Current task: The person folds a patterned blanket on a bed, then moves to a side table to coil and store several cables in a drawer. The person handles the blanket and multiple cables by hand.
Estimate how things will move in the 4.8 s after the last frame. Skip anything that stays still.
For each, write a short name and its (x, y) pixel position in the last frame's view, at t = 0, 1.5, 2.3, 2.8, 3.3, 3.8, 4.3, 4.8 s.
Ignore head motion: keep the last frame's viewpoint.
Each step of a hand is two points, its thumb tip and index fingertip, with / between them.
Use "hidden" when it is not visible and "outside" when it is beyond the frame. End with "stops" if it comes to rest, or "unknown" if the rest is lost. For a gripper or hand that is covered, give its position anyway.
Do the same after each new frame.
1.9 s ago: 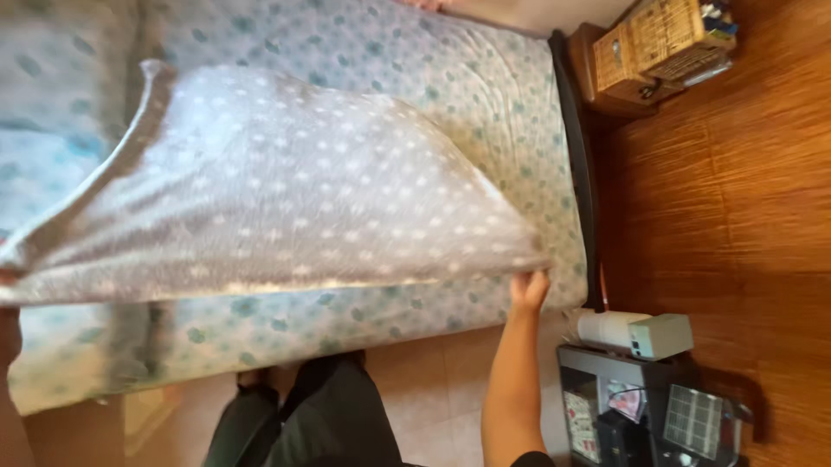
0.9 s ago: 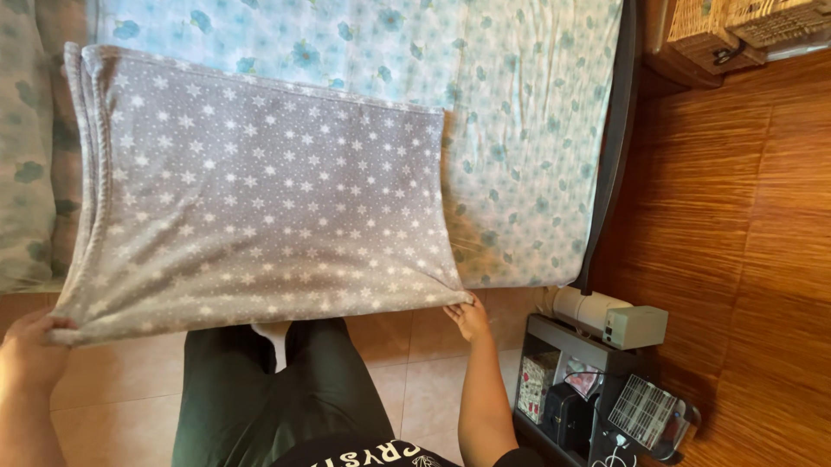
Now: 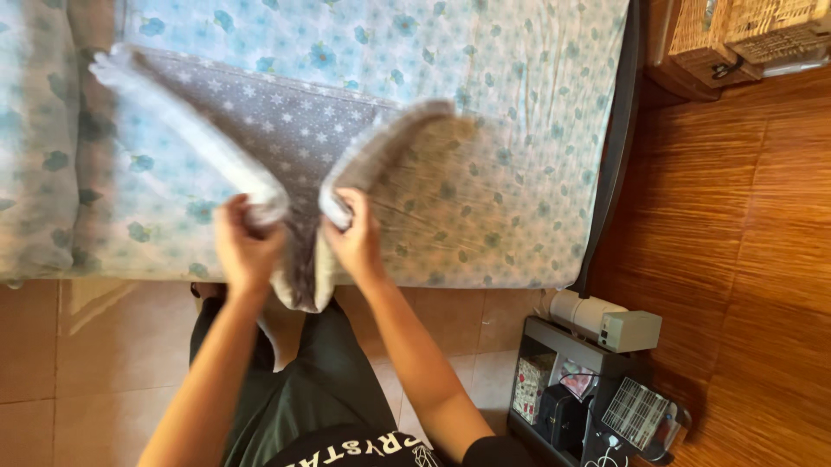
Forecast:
grey snowflake-patterned blanket: (292, 149) (310, 149) (275, 207) (249, 153) (210, 136) (222, 172) outside (261, 146)
left hand: (271, 228)/(243, 200) (206, 286)/(200, 277) (166, 280)/(157, 270) (208, 246)/(185, 227) (182, 134)/(180, 122) (44, 153)/(51, 140) outside (154, 234)/(160, 230)
right hand: (330, 217)/(345, 194) (265, 235)/(243, 220) (221, 266)/(195, 260) (231, 218)/(215, 221) (268, 226)/(242, 213) (401, 161)/(400, 150) (435, 13)/outside (362, 260)/(353, 256)

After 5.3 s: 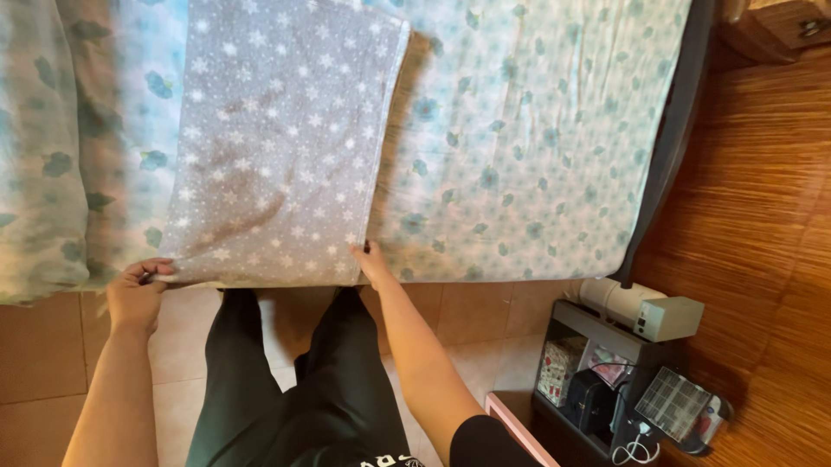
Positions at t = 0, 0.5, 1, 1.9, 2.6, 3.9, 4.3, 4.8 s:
grey snowflake-patterned blanket: (286, 143) (269, 160) (216, 189) (245, 151) (194, 161) outside outside outside
left hand: (167, 285)/(167, 273) (150, 299)/(145, 293) (83, 279)/(93, 285) (160, 177)/(141, 184) (100, 262)/(139, 233) outside outside (92, 110)/(123, 106)
right hand: (348, 244)/(355, 238) (329, 273)/(331, 272) (367, 227)/(365, 215) (356, 195)/(363, 204) (295, 147)/(314, 122) (125, 179)/(175, 159) (134, 171)/(181, 171) (228, 152)/(246, 139)

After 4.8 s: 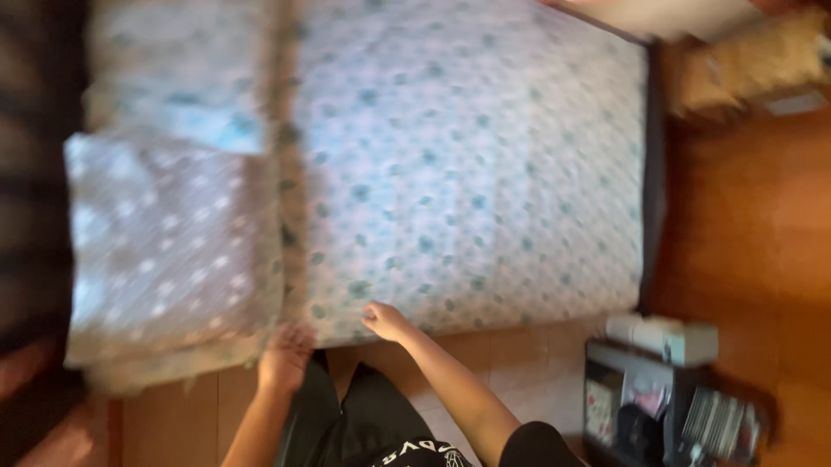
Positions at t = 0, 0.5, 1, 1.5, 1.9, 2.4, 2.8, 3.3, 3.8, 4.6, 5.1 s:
wooden door with metal knob: (713, 305) (713, 305) (713, 305) (713, 305) (713, 305) (713, 305) (781, 370) outside outside outside outside
white charger with cable: (557, 261) (557, 261) (557, 261) (557, 261) (557, 261) (557, 261) (557, 261) (557, 261) (557, 261) (557, 261) (554, 308)
left hand: (286, 321)/(297, 313) (276, 388)/(283, 385) (351, 437)/(353, 439) outside outside (557, 293)/(569, 261) (558, 321)/(585, 310) (499, 340)/(503, 349) (478, 314)/(479, 321) (494, 274)/(497, 275) (523, 293)/(522, 293)
right hand: (360, 318)/(364, 307) (372, 397)/(372, 381) outside outside outside (565, 385)/(562, 374) (500, 321)/(504, 326) (472, 441)/(478, 448) outside (548, 368)/(543, 365) (517, 335)/(515, 333)

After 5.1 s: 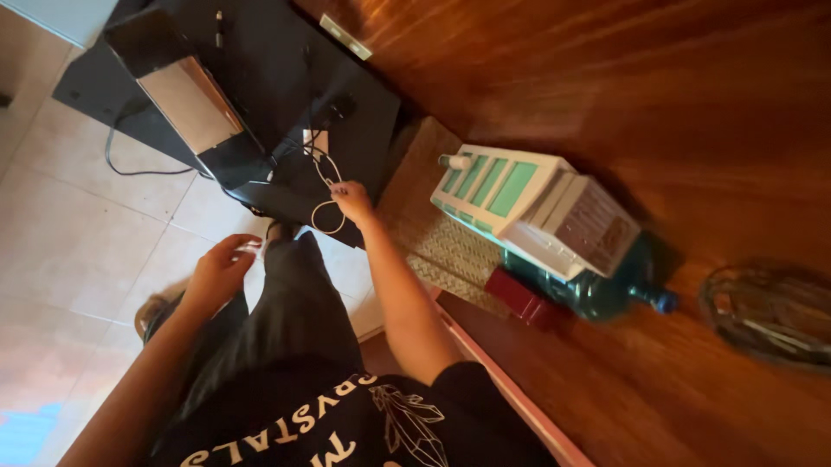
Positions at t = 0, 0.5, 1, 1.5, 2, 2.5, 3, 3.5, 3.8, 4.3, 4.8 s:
white charger with cable: (325, 182) (351, 182) (388, 204) (387, 197) (396, 270) outside outside outside outside outside outside
left hand: (251, 257)/(256, 243) (259, 257)/(265, 243) (300, 230)/(307, 219) (295, 234)/(300, 226) (363, 230)/(358, 226) (324, 333)/(341, 334) (181, 391)/(198, 379) (59, 406)/(91, 394) (94, 422)/(114, 399) (37, 451)/(118, 424) outside/(31, 455)
right hand: (329, 193)/(329, 186) (367, 181)/(375, 168) (388, 177)/(395, 165) (396, 155)/(399, 149) (430, 193)/(426, 178) (349, 314)/(341, 279) (187, 449)/(189, 425) outside (106, 455)/(98, 439) (99, 453)/(125, 450) (127, 442)/(98, 434)

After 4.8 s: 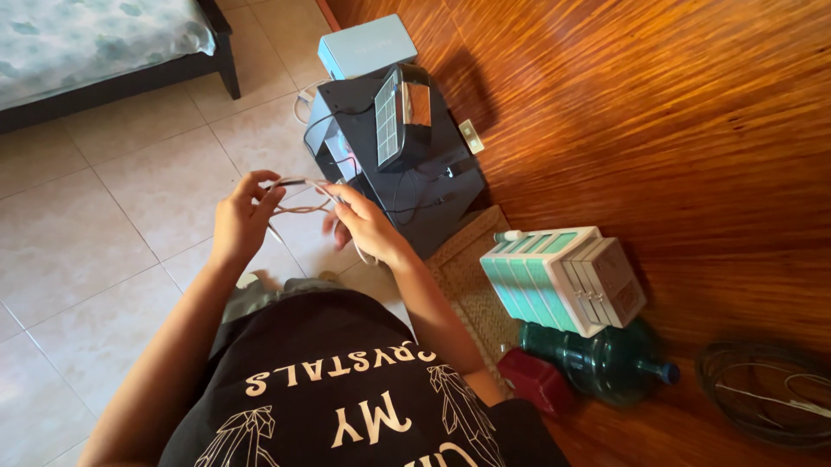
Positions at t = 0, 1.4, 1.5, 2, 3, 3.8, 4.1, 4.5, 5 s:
white charger with cable: (304, 201) (292, 198) (288, 201) (296, 230) (287, 214) (274, 225) (286, 210) (273, 183) (301, 189)
left hand: (283, 192)/(277, 181) (247, 184)/(261, 199) (245, 179)/(259, 194) (276, 209)/(268, 214) (254, 190)/(255, 190) (253, 247)/(249, 245) (219, 254)/(240, 229) (239, 212)/(255, 210) (239, 227)/(233, 241)
right hand: (336, 204)/(321, 191) (377, 189)/(366, 199) (366, 199)/(353, 214) (299, 192)/(299, 185) (340, 220)/(328, 206) (340, 183)/(327, 181) (357, 157)/(353, 147) (324, 184)/(324, 180) (376, 153)/(373, 136)

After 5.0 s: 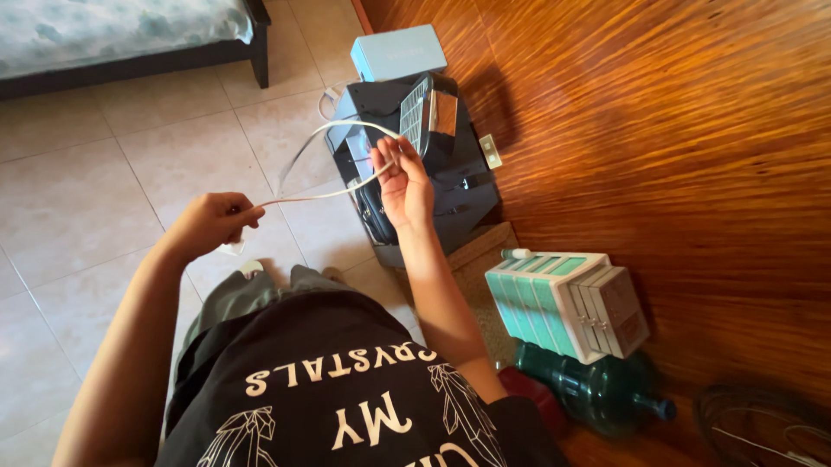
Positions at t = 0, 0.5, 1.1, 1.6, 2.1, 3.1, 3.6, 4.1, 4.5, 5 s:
white charger with cable: (325, 182) (281, 179) (274, 225) (264, 199) (250, 194) (319, 239) (330, 226) (333, 204) (340, 243) (380, 251)
left hand: (260, 211)/(252, 224) (184, 187)/(197, 196) (261, 215)/(270, 224) (223, 198)/(241, 220) (254, 179)/(245, 138) (299, 223)/(343, 222) (328, 229)/(332, 222) (323, 245)/(351, 171) (361, 227)/(352, 242) (393, 247)/(386, 250)
right hand: (401, 156)/(401, 139) (335, 183)/(339, 174) (269, 220)/(264, 210) (316, 156)/(314, 159) (291, 259)/(277, 242) (348, 207)/(350, 211) (367, 228)/(368, 228) (337, 270)/(327, 276) (369, 242)/(369, 196) (379, 245)/(380, 241)

